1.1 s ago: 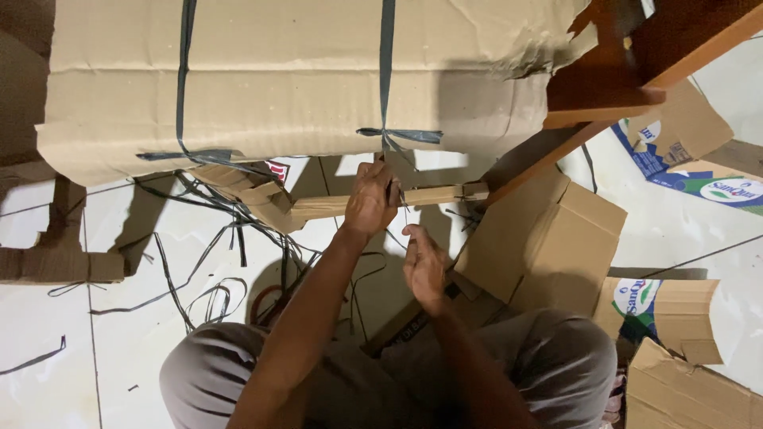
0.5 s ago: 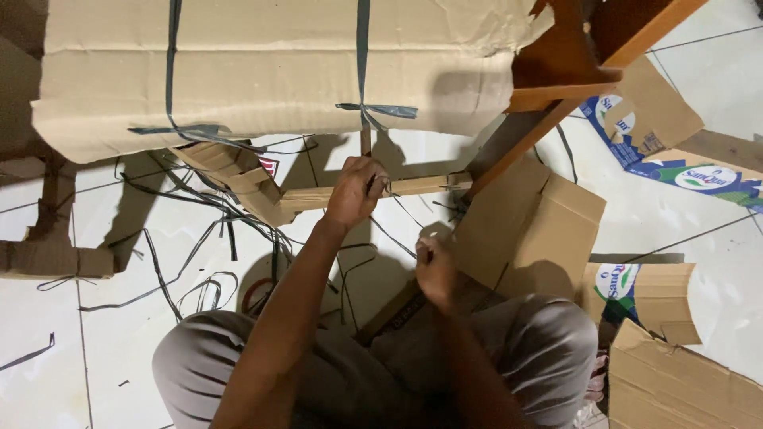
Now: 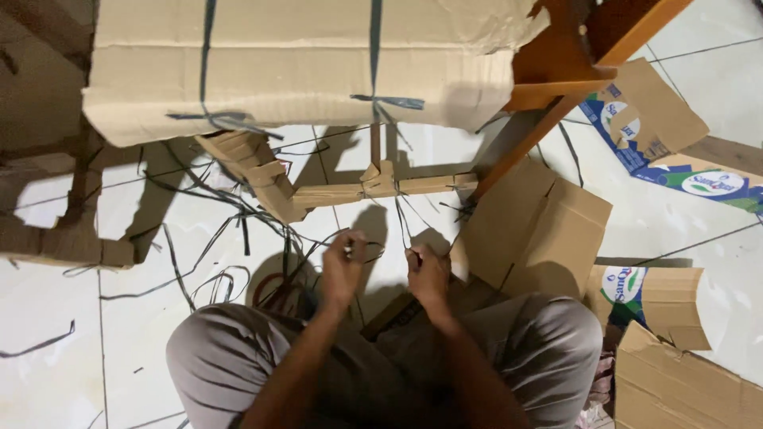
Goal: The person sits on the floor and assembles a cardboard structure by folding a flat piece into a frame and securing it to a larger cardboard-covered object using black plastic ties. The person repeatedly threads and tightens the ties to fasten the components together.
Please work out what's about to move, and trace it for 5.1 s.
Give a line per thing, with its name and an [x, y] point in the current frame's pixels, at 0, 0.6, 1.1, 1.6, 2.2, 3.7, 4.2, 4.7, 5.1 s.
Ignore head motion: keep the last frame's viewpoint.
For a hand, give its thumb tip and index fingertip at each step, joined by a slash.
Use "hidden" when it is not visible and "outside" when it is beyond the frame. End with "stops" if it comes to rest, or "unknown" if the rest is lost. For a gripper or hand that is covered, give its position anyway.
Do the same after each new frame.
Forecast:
black plastic tie string: [399, 229] [380, 270] [371, 261] [385, 256] [344, 206] [328, 205] stops
left hand: [361, 236]/[366, 237] [376, 252]/[377, 254] [338, 239]/[340, 239] [371, 257]/[377, 255] [322, 198]/[320, 212] [303, 192]/[309, 193] [296, 206]/[307, 197] [305, 195]/[312, 194] [305, 198]/[311, 200]
right hand: [407, 254]/[410, 256] [383, 287]/[385, 287] [395, 275]/[392, 277] [397, 264]/[395, 256] [372, 207]/[367, 210] [308, 176]/[328, 174] [317, 174]/[334, 175] stops

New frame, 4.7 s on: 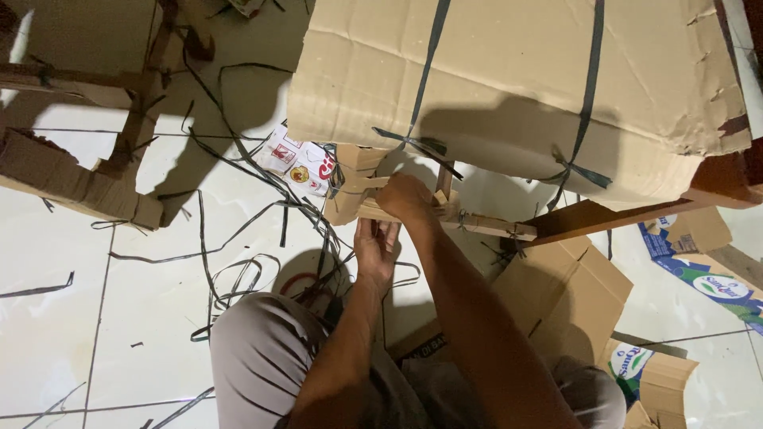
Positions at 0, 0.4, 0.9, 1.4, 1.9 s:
left hand: [368, 208]/[373, 207] [366, 210]/[371, 213] [369, 223]/[374, 225] [380, 223]/[388, 213] [376, 224]/[382, 210]
right hand: [382, 189]/[394, 192] [380, 189]/[393, 193] [383, 201]/[392, 191] [409, 214]/[410, 216] [390, 218]/[388, 216]

